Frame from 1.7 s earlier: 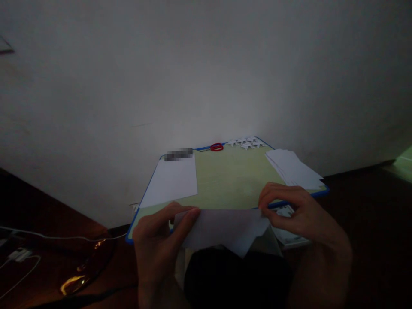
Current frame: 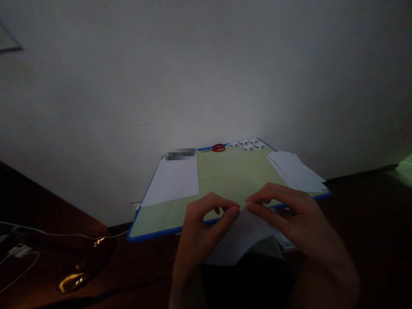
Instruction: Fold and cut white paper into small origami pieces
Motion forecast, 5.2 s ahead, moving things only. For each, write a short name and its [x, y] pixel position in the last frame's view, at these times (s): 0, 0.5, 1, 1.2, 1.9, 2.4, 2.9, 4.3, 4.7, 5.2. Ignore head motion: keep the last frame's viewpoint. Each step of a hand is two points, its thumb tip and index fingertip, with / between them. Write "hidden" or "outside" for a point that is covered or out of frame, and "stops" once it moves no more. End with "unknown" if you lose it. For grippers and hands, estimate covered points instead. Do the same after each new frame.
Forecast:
folded white paper sheet: [241, 234] [246, 229] [248, 230] [252, 221] [301, 204] [280, 208] [270, 231] [281, 210] [263, 220] [268, 215]
left hand: [235, 210]/[237, 214] [238, 207]/[241, 212] [235, 211]/[239, 217] [231, 215]/[235, 221] [213, 214]/[217, 219] [226, 206]/[229, 200] [250, 221]/[255, 232] [229, 218]/[222, 231] [252, 222]/[255, 225] [250, 222]/[253, 235]
right hand: [248, 205]/[248, 207] [245, 208]/[238, 208] [248, 206]/[248, 211] [259, 199]/[259, 202] unknown

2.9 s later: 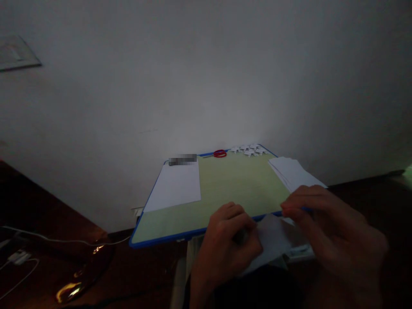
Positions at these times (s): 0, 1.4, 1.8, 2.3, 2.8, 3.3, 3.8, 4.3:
folded white paper sheet: [272, 238] [282, 217] [265, 227] [270, 221] [273, 214] [274, 213] [274, 211] [240, 232]
left hand: [251, 228]/[257, 239] [231, 224]/[224, 237] [254, 229]/[257, 231] [252, 229]/[255, 242] [230, 215]/[238, 212] [223, 217]/[235, 222] [208, 212]/[214, 220] [222, 212]/[229, 220]
right hand: [284, 206]/[283, 213] [309, 192]/[308, 195] [267, 210]/[264, 215] [287, 198]/[287, 203] [295, 196]/[298, 201] [299, 192]/[305, 197] [308, 190]/[315, 193] [257, 208]/[252, 201]

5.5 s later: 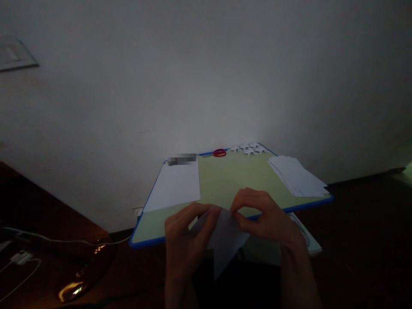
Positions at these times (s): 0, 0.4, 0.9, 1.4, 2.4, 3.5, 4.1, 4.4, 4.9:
folded white paper sheet: [225, 238] [225, 238] [221, 232] [249, 211] [253, 234] hidden [269, 205] [252, 215] [244, 223]
left hand: [215, 210]/[218, 216] [202, 210]/[206, 214] [179, 205]/[174, 209] [211, 237]/[213, 234] [235, 221]/[239, 228] [199, 208]/[201, 213] [222, 214]/[221, 218] [213, 209]/[212, 214] [211, 217]/[211, 224]
right hand: [236, 215]/[234, 220] [244, 216]/[241, 220] [261, 213]/[261, 218] [276, 181]/[273, 184] [247, 209]/[246, 215] unknown

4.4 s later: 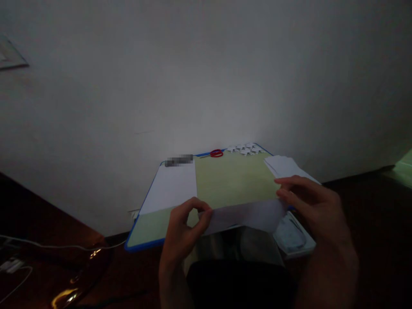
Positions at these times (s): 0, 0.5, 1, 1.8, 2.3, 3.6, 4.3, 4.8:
folded white paper sheet: [248, 215] [241, 223] [237, 230] [243, 216] [236, 199] [232, 212] [235, 212] [235, 202]
left hand: [209, 210]/[209, 216] [208, 218]/[208, 226] [194, 225]/[193, 231] [192, 212]/[190, 220] [194, 170]/[193, 175] [226, 222]/[228, 211] [225, 221]/[226, 210] [219, 222]/[225, 212]
right hand: [276, 191]/[277, 183] [260, 209]/[260, 212] [275, 212]/[277, 218] [278, 195]/[279, 198] [252, 176]/[257, 184] [236, 206]/[232, 197] [237, 196]/[229, 180] [247, 177]/[243, 176]

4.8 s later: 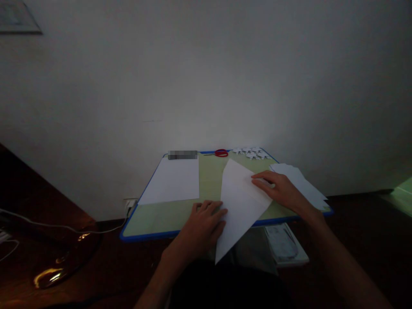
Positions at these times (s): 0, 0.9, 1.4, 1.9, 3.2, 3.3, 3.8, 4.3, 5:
folded white paper sheet: [239, 204] [244, 217] [259, 237] [257, 225] [258, 227] [258, 229] [254, 234] [258, 237] [257, 233]
left hand: [221, 223]/[228, 213] [237, 182]/[236, 188] [243, 205]/[245, 212] [242, 206]/[249, 209] stops
right hand: [255, 181]/[250, 179] [277, 203]/[285, 174] [260, 200]/[255, 200] [259, 202]/[259, 208] [260, 203]/[260, 210] [260, 204]/[260, 210] [260, 207]/[257, 209] [260, 206]/[261, 213] [257, 205]/[257, 211]

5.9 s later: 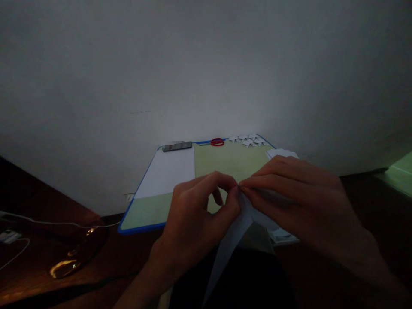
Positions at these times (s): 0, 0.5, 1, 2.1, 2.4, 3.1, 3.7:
folded white paper sheet: [245, 219] [250, 216] [242, 219] [243, 214] [243, 214] [222, 199] [222, 188]
left hand: [232, 191]/[237, 194] [236, 191]/[239, 195] [232, 186]/[236, 190] [233, 188]/[237, 191] [234, 189]/[236, 195] [219, 177]/[219, 169] [218, 172]/[221, 167]
right hand: [247, 190]/[243, 191] [247, 192]/[245, 195] [248, 189]/[241, 189] [253, 187]/[245, 190] [253, 190]/[241, 193] [223, 167]/[219, 162] [222, 173]/[221, 163]

